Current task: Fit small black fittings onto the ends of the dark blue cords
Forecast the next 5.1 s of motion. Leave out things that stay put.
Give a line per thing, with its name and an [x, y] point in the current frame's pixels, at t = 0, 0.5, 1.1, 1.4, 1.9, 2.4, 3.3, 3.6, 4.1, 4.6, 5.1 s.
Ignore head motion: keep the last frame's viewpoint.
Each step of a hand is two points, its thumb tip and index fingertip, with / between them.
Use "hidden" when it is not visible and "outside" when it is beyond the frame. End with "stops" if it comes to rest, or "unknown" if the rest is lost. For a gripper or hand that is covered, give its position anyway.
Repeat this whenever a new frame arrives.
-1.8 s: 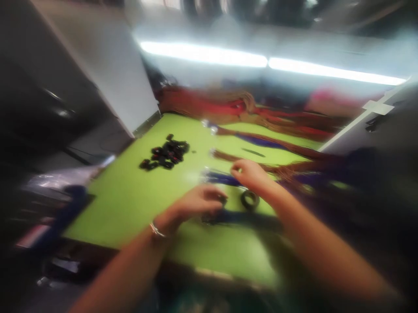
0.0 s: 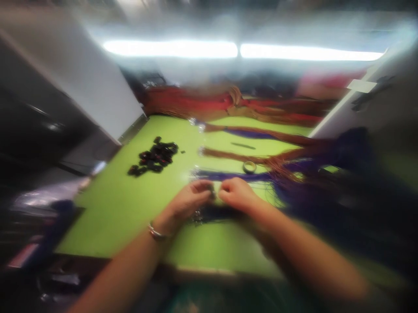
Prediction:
right hand: [223, 194]/[224, 199] [221, 193]/[223, 199] [222, 188]/[223, 194] [221, 188]/[221, 192] [220, 191]/[221, 195] [228, 171]/[225, 173] [224, 152]/[225, 154] [224, 151]/[225, 153] [214, 159]/[212, 161] [222, 182]/[220, 185] [219, 186]/[219, 190]

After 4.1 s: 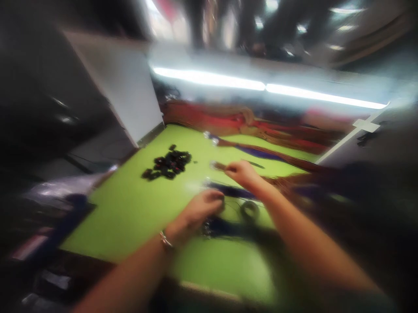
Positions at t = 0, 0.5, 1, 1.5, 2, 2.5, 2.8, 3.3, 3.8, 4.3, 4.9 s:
left hand: [224, 203]/[224, 197] [225, 201]/[225, 194] [226, 202]/[225, 195] [227, 206]/[226, 198] [229, 209]/[230, 200] [230, 208]/[231, 200] [230, 208]/[232, 200] [218, 193]/[222, 193] [163, 167]/[168, 168] [156, 176]/[156, 172] [184, 180]/[185, 172]
right hand: [228, 173]/[225, 175] [234, 197]/[232, 200] [231, 200]/[229, 204] [233, 202]/[231, 206] stops

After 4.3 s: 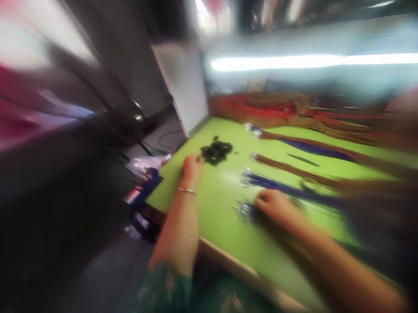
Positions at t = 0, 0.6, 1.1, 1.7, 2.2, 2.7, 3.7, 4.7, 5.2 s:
small black fitting: hidden [226, 161] [266, 189] [267, 192] [268, 194] [268, 197] [266, 193] [266, 192] [267, 198]
dark blue cord: hidden [277, 194] [270, 195] [274, 196] [272, 197] [270, 198] [277, 204] hidden hidden
left hand: [202, 160]/[202, 157] [228, 165]/[228, 158] [269, 191]/[267, 188] [271, 190]/[269, 188] [273, 194]/[268, 190] [273, 195]/[267, 192] [270, 192]/[268, 190] [271, 193]/[266, 189] [270, 195]/[265, 193]
right hand: [259, 200]/[259, 206] [279, 194]/[279, 199] [275, 197]/[272, 200] [276, 200]/[274, 204] [274, 200]/[274, 207] [272, 202]/[274, 209] [271, 168]/[269, 170] [279, 197]/[277, 202] [274, 198]/[273, 205]

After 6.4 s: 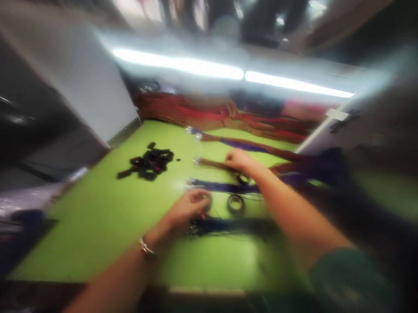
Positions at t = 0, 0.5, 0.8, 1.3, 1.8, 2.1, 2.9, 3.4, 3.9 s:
small black fitting: [209, 202] [209, 201] [210, 203] [210, 199] [211, 198] [211, 198] [213, 201] [215, 203] [236, 186]
right hand: [227, 164]/[229, 166] [234, 161]/[234, 164] [232, 159]/[229, 161] [224, 193]/[222, 196] [224, 197]/[224, 201] [224, 198]/[225, 203] [223, 201]/[224, 204] [223, 202]/[223, 208] [249, 186]/[245, 188]

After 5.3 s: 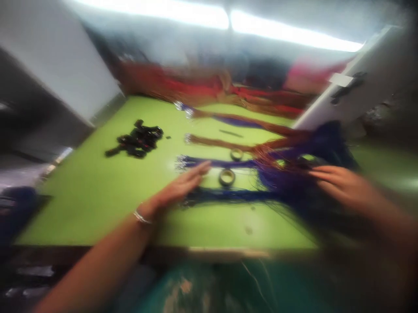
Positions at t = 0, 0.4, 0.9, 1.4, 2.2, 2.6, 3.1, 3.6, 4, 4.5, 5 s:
small black fitting: hidden hidden hidden hidden [190, 174] [197, 171] [198, 173] stops
left hand: [202, 180]/[210, 165] [175, 159]/[178, 161] [116, 149]/[118, 144] [142, 153]/[144, 148] [189, 179]/[193, 173] [197, 170]/[199, 169] [197, 170]/[201, 167] [202, 173]/[201, 171] [199, 171]/[201, 168] [199, 173]/[200, 168] [201, 175]/[200, 170]
right hand: [321, 185]/[310, 176] [216, 189]/[214, 190] [204, 184]/[207, 192] [200, 187]/[204, 194] [207, 174]/[208, 179] [206, 176]/[207, 182] stops

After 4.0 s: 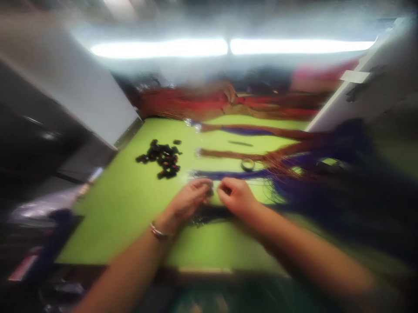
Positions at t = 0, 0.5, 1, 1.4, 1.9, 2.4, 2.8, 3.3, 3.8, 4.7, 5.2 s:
small black fitting: [211, 188] [211, 189] [211, 189] [215, 194] [217, 197] [217, 199] [212, 190] [213, 189] [215, 191] [217, 192] [216, 188]
left hand: [211, 187]/[212, 183] [211, 189]/[212, 183] [213, 191]/[212, 185] [215, 195]/[215, 190] [218, 201]/[220, 197] [218, 200]/[220, 195] [213, 191]/[215, 185] [215, 190]/[216, 184] [216, 192]/[216, 186] [217, 193]/[217, 187] [215, 190]/[216, 184]
right hand: [221, 190]/[221, 195] [221, 190]/[221, 195] [221, 192]/[222, 196] [222, 193]/[223, 198] [225, 171]/[225, 174] [214, 169]/[212, 171] [222, 178]/[221, 183] [224, 191]/[222, 194] [225, 193]/[225, 196] [225, 193]/[224, 198] [224, 182]/[222, 185]

